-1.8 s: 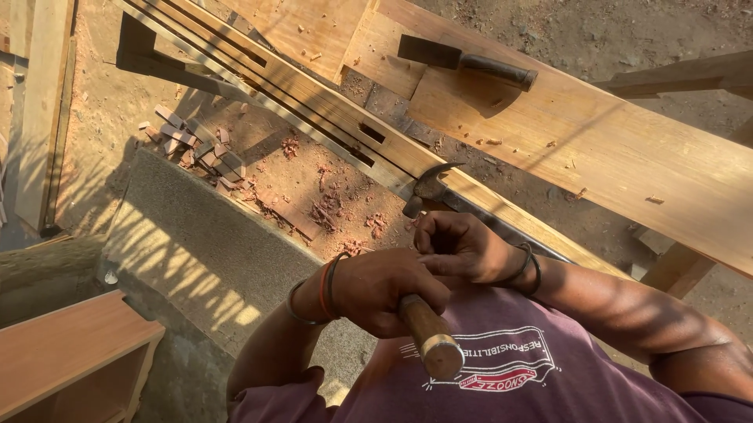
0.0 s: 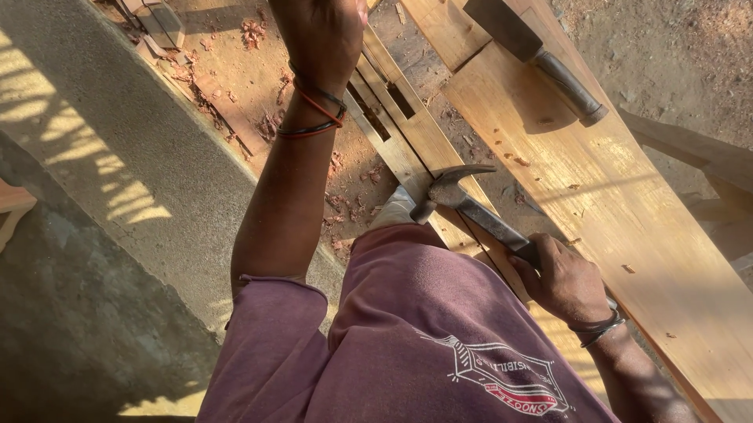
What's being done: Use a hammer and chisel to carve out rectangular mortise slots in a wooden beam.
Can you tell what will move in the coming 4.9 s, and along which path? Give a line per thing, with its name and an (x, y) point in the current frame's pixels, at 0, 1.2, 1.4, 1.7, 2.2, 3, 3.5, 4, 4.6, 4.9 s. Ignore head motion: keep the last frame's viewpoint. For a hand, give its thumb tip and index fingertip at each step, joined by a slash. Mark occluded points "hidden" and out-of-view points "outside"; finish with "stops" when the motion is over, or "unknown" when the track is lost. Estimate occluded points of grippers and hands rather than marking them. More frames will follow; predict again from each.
claw hammer with black handle: (492, 224) (495, 222) (493, 221) (508, 199) (498, 11) (451, 59) (460, 61) (452, 60) (445, 67) (450, 72)
narrow chisel with wooden handle: hidden hidden (337, 32) (339, 23) (346, 8) (356, 39) (349, 35) (354, 40) hidden hidden
right hand: (514, 262)/(531, 243) (516, 260)/(532, 242) (516, 260)/(532, 238) (533, 244)/(545, 225) (534, 119)/(580, 75) (507, 144)/(543, 125) (509, 147)/(555, 106) (511, 155)/(547, 116) (508, 155)/(540, 137) (506, 159)/(540, 138)

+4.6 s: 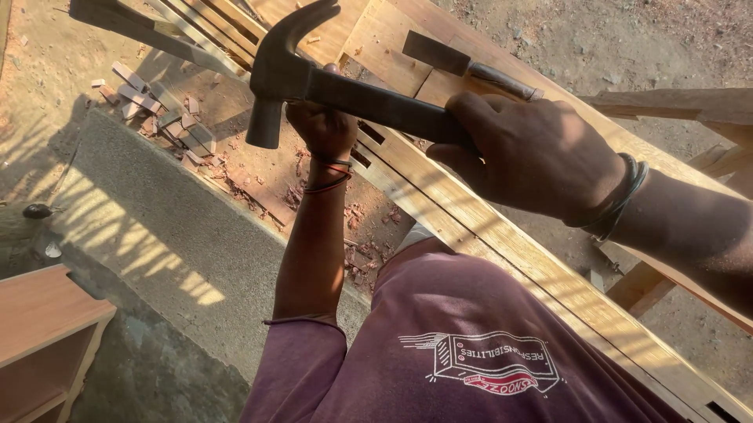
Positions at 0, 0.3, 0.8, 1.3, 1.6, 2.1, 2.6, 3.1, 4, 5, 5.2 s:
claw hammer with black handle: (374, 103) (377, 106) (385, 108) (422, 106) (468, 114) (521, 103) (518, 111) (511, 110) (326, 93) (353, 105) (313, 109)
narrow chisel with wooden handle: hidden hidden hidden (296, 93) (289, 75) (254, 74) (280, 89) (273, 87) hidden (304, 109) hidden
left hand: (333, 74)/(339, 84) (330, 87)/(338, 100) (338, 74)/(341, 80) (321, 69)/(319, 68) (287, 38)/(301, 67) (248, 38)/(274, 68) (277, 53)/(290, 64) (270, 52)/(285, 70) (298, 78)/(300, 77) (326, 82)/(330, 80) (346, 92)/(333, 89)
right hand: (443, 156)/(465, 134) (439, 159)/(464, 136) (442, 163)/(460, 139) (496, 141)/(495, 140) (494, 181)/(516, 154) (532, 172)/(546, 150) (530, 171)/(543, 153) (523, 172)/(538, 156) (419, 181)/(434, 103) (423, 166)/(411, 96) (420, 193)/(410, 105)

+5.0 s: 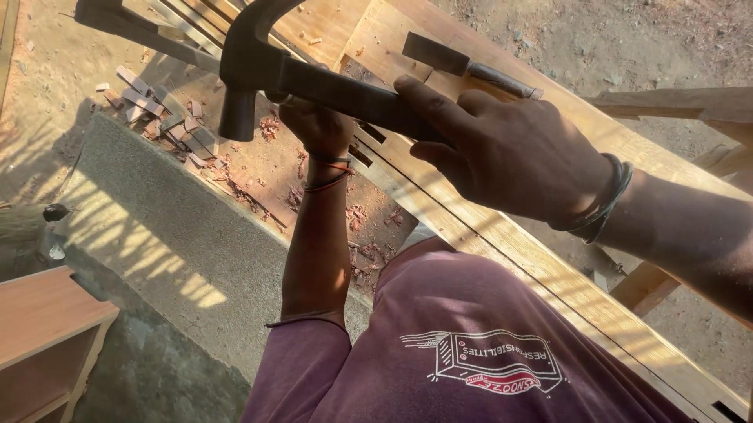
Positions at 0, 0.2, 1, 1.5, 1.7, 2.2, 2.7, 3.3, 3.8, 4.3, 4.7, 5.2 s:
claw hammer with black handle: (351, 99) (309, 103) (379, 122) (376, 123) (377, 126) (394, 120) (501, 171) (505, 179) (436, 137) (407, 116) (422, 108) (417, 121)
narrow chisel with wooden handle: (304, 106) hidden hidden hidden hidden (342, 126) (293, 74) (292, 110) (317, 131) (288, 71) (304, 118) (313, 122)
left hand: (325, 78)/(329, 76) (345, 87)/(333, 85) (341, 84)/(331, 91) (336, 78)/(309, 66) (342, 76)/(335, 85) (350, 103)/(339, 95) (268, 32)/(262, 43) (288, 78)/(299, 93) (331, 106)/(325, 106) (299, 59)/(301, 66) (310, 83)/(306, 93) (323, 90)/(305, 85)
right hand: (422, 160)/(409, 89) (419, 187)/(407, 97) (453, 169)/(432, 131) (452, 171)/(427, 127) (448, 179)/(427, 135) (457, 173)/(438, 128) (526, 233)/(532, 189) (525, 237)/(531, 190) (486, 199)/(496, 138) (468, 188)/(457, 135) (482, 176)/(477, 124) (477, 192)/(471, 128)

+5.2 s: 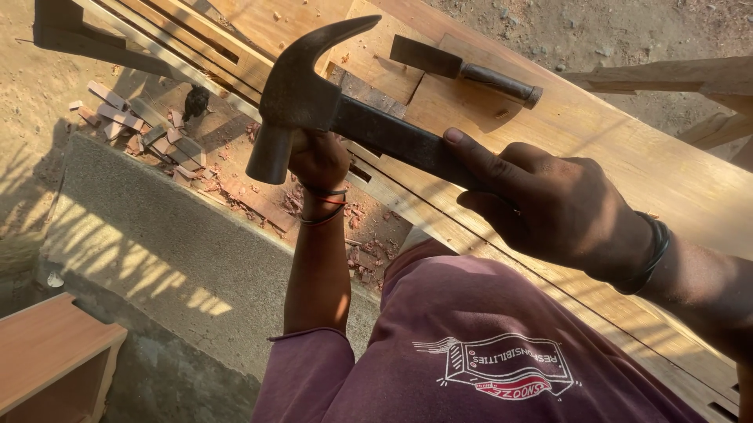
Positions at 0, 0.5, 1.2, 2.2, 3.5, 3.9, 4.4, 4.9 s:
claw hammer with black handle: (398, 139) (476, 138) (489, 216) stops
narrow chisel with wooden handle: (296, 141) (283, 86) (284, 123) (313, 119) (313, 110) (264, 122) (262, 126) (267, 120)
left hand: (303, 108)/(285, 105) (286, 54)/(296, 77) (275, 84)/(284, 101) (352, 110)/(339, 118) (354, 124)/(345, 119) (328, 129)/(317, 128) (316, 133)/(303, 132) (316, 129)/(305, 126)
right hand: (466, 204)/(453, 143) (515, 210)/(522, 154) (521, 260)/(525, 220) (516, 250)/(517, 210) stops

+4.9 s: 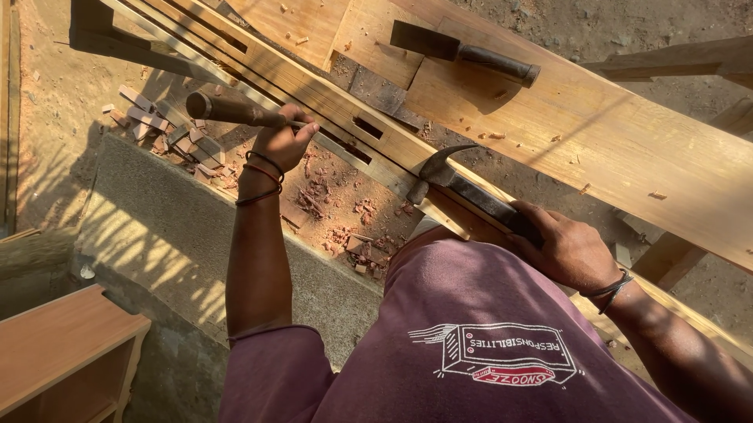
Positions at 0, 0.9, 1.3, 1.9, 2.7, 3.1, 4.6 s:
claw hammer with black handle: (485, 202) (488, 206) (486, 209) (490, 212) (509, 265) (509, 265) (486, 250)
narrow chisel with wooden handle: (268, 118) (259, 127) (260, 128) (261, 247) (313, 319) (303, 315) (236, 137)
left hand: (316, 125)/(306, 123) (312, 130)/(303, 126) (313, 132)/(305, 127) (355, 221)/(347, 221) (426, 334)/(412, 324) (431, 357)/(414, 341) (245, 117)/(245, 109)
right hand: (512, 239)/(518, 202) (513, 244)/(515, 204) (512, 246)/(515, 207) (497, 239)/(493, 215) (400, 272)/(388, 259) (414, 282)/(412, 269) (514, 276)/(520, 247)

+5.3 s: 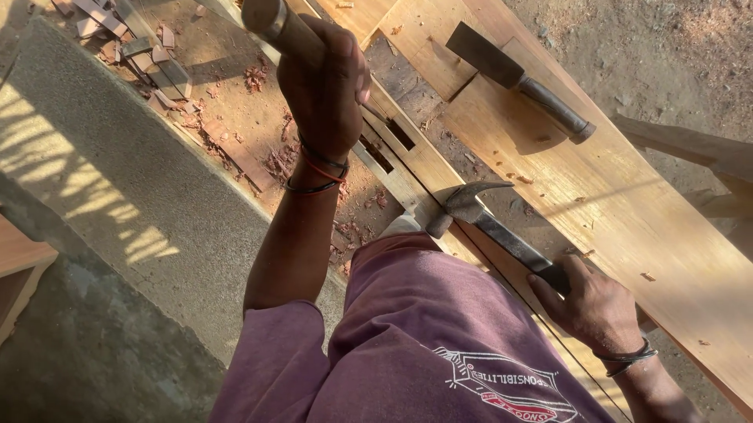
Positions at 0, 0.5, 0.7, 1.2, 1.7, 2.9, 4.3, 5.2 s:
claw hammer with black handle: (513, 243) (512, 240) (512, 239) (511, 239) (510, 238) (576, 327) (516, 353) (482, 335)
narrow chisel with wooden handle: (324, 66) (313, 58) (314, 60) (319, 58) (353, 65) (493, 222) (494, 244) (493, 238)
left hand: (348, 41)/(350, 52) (320, 11)/(337, 66) (326, 11)/(336, 66) (331, 13)/(342, 60) (389, 33)/(388, 58) (519, 232)/(534, 224) (495, 273)/(537, 259) (492, 269)/(535, 255)
right hand: (533, 283)/(556, 269) (532, 276)/(554, 266) (532, 276)/(554, 268) (530, 277)/(552, 265) (529, 275)/(549, 259) (553, 356)/(555, 362) (476, 350)/(477, 348) (447, 324)/(457, 330)

